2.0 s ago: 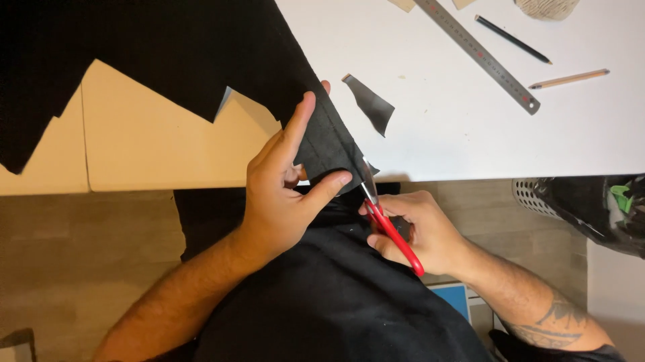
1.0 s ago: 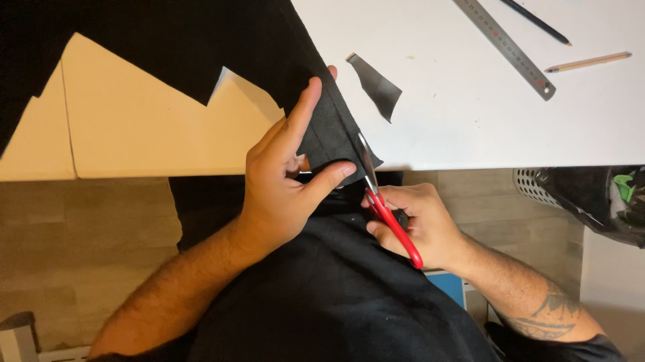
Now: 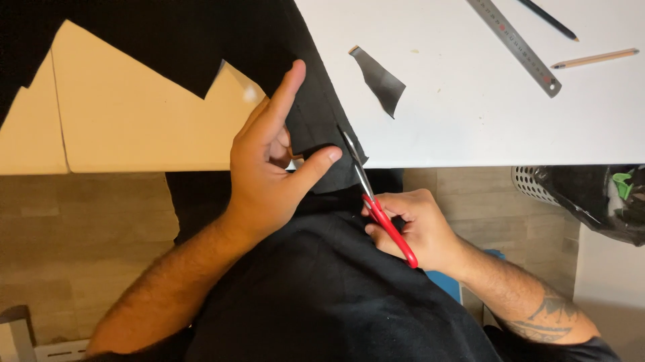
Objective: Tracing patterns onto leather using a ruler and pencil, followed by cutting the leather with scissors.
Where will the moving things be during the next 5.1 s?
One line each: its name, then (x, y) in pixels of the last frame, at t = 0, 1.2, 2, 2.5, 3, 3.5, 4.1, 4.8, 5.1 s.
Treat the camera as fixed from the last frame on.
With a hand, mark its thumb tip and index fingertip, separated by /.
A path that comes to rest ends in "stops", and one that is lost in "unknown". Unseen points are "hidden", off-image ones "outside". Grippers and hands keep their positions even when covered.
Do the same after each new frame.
red-handled scissors: (373, 203) (369, 193) (365, 195) (362, 185) (364, 190) (362, 192) (354, 178) stops
large black leather sheet: (207, 34) (219, 48) (216, 45) (211, 48) (212, 52) (211, 51) (204, 58) (206, 64) (201, 65)
left hand: (335, 148)/(297, 67) (340, 153)/(301, 74) (326, 136)/(279, 55) (330, 142)/(281, 63) (332, 146)/(282, 68) (316, 132)/(260, 56) (317, 139)/(261, 56) (323, 143)/(266, 65) (311, 130)/(250, 54)
right hand: (366, 225)/(367, 224) (361, 214)/(361, 214) (360, 220)/(354, 215) (354, 206)/(375, 212) (359, 209)/(358, 214) (357, 211)/(355, 216) (346, 206)/(369, 209) (351, 206)/(371, 214) (349, 206)/(372, 214)

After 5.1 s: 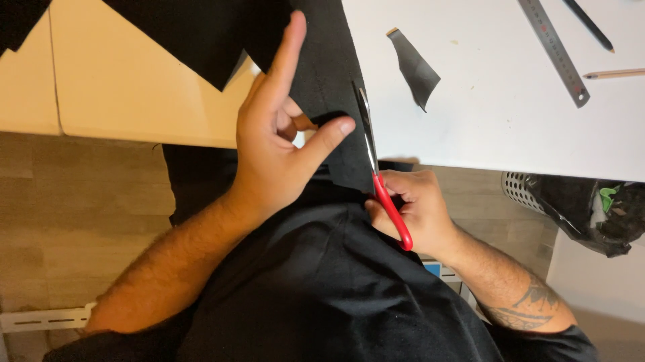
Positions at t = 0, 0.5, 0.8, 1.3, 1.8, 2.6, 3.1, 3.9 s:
red-handled scissors: (378, 177) (373, 169) (373, 167) (371, 173) (367, 170) (367, 167) (371, 175) (369, 168)
large black leather sheet: (237, 28) (226, 34) (223, 36) (220, 37) (210, 39) (208, 46) (205, 48) (206, 59)
left hand: (347, 117)/(293, 23) (342, 124)/(286, 21) (344, 125)/(285, 22) (348, 130)/(291, 31) (328, 114)/(272, 15) (331, 123)/(277, 24) (326, 129)/(271, 29) (336, 144)/(285, 52)
right hand: (371, 201)/(395, 211) (367, 200)/(391, 202) (362, 196)/(385, 200) (362, 196)/(386, 207) (357, 199)/(388, 204) (363, 196)/(381, 205) (364, 208)/(387, 210) (372, 204)/(375, 203)

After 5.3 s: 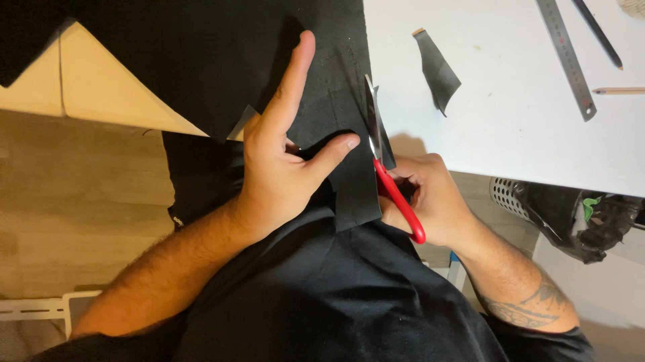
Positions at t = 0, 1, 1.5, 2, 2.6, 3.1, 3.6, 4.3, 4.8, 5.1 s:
red-handled scissors: (381, 167) (377, 170) (376, 164) (376, 163) (373, 161) (370, 154) (368, 157) (364, 145) (388, 200) (412, 212)
large black leather sheet: (222, 55) (215, 63) (211, 65) (208, 66) (204, 64) (202, 66) (198, 62) (196, 60) (161, 43) (91, 24)
left hand: (354, 133)/(305, 44) (350, 135)/(296, 47) (354, 146)/(300, 58) (354, 150)/(304, 64) (352, 158)/(298, 70) (350, 165)/(300, 78) (348, 165)/(299, 82) (346, 175)/(300, 89) (308, 158)/(266, 50) (270, 192)/(259, 67)
right hand: (378, 198)/(391, 202) (360, 195)/(392, 209) (370, 196)/(385, 200) (366, 192)/(393, 203) (370, 195)/(386, 202) (368, 192)/(378, 197) (372, 198)/(378, 207) (368, 192)/(371, 203) (391, 239)/(377, 227) (426, 246)/(398, 227)

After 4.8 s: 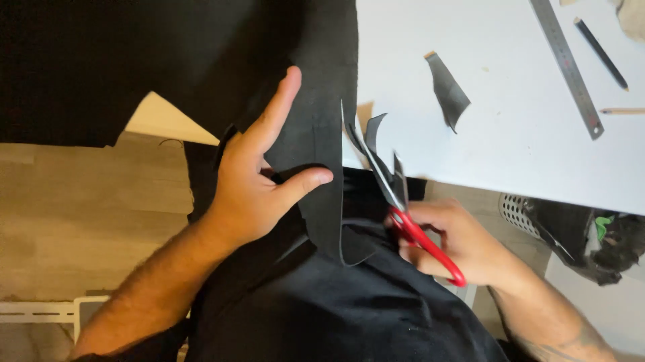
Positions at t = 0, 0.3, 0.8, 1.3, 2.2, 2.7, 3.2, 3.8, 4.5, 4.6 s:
red-handled scissors: (399, 213) (423, 225) (372, 187) (344, 172) (335, 172) (335, 173) (328, 170) (336, 167) (485, 180) (479, 178)
large black leather sheet: (202, 68) (153, 53) (136, 68) (142, 81) (148, 88) (148, 88) (146, 86) (129, 69) (99, 7) (99, 7)
black leather strip: hidden hidden hidden hidden hidden hidden hidden hidden (320, 145) (364, 110)
left hand: (325, 172)/(292, 75) (291, 203)/(285, 90) (272, 232)/(232, 101) (247, 237)/(210, 118) (250, 239)/(194, 117) (257, 243)/(186, 121) (257, 241)/(176, 121) (257, 239)/(178, 121) (343, 173)/(236, 31) (375, 119)/outside
right hand: (401, 250)/(389, 239) (436, 259)/(409, 239) (393, 221)/(362, 211) (355, 207)/(339, 194) (346, 206)/(341, 187) (351, 208)/(349, 196) (344, 195)/(354, 186) (355, 205)/(355, 185) (448, 238)/(440, 163) (437, 244)/(429, 151)

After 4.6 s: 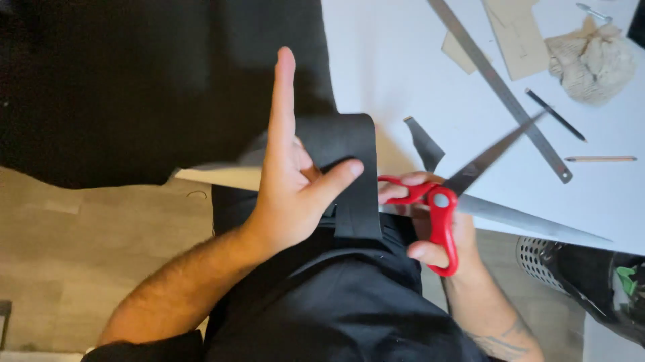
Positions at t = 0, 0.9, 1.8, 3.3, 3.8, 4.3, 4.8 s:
red-handled scissors: (443, 201) (438, 172) (389, 225) (387, 231) (387, 233) (396, 250) (408, 261)
black leather strip: (348, 151) (375, 165) (379, 148) (375, 154) (372, 155) (370, 175) (375, 193)
left hand: (356, 157)/(283, 58) (363, 170)/(370, 127) (368, 174)/(365, 117) (366, 181)/(363, 125) (366, 182)/(354, 127) (368, 198)/(340, 134) (374, 218)/(354, 158)
right hand: (413, 254)/(407, 183) (388, 199)/(397, 175) (379, 258)/(375, 237) (375, 251)/(373, 242) (380, 251)/(378, 247) (390, 270)/(390, 266) (402, 287)/(393, 270)

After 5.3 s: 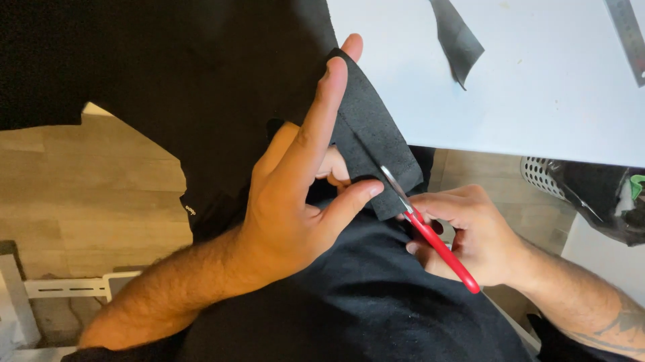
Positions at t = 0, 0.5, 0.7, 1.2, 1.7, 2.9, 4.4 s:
black leather strip: (370, 133) (364, 132) (361, 132) (352, 132) (351, 135) (337, 137) (347, 145)
left hand: (373, 181)/(337, 75) (376, 183)/(335, 76) (371, 186)/(324, 77) (359, 178)/(300, 65) (357, 179)/(305, 75) (351, 175)/(263, 67) (320, 169)/(253, 63)

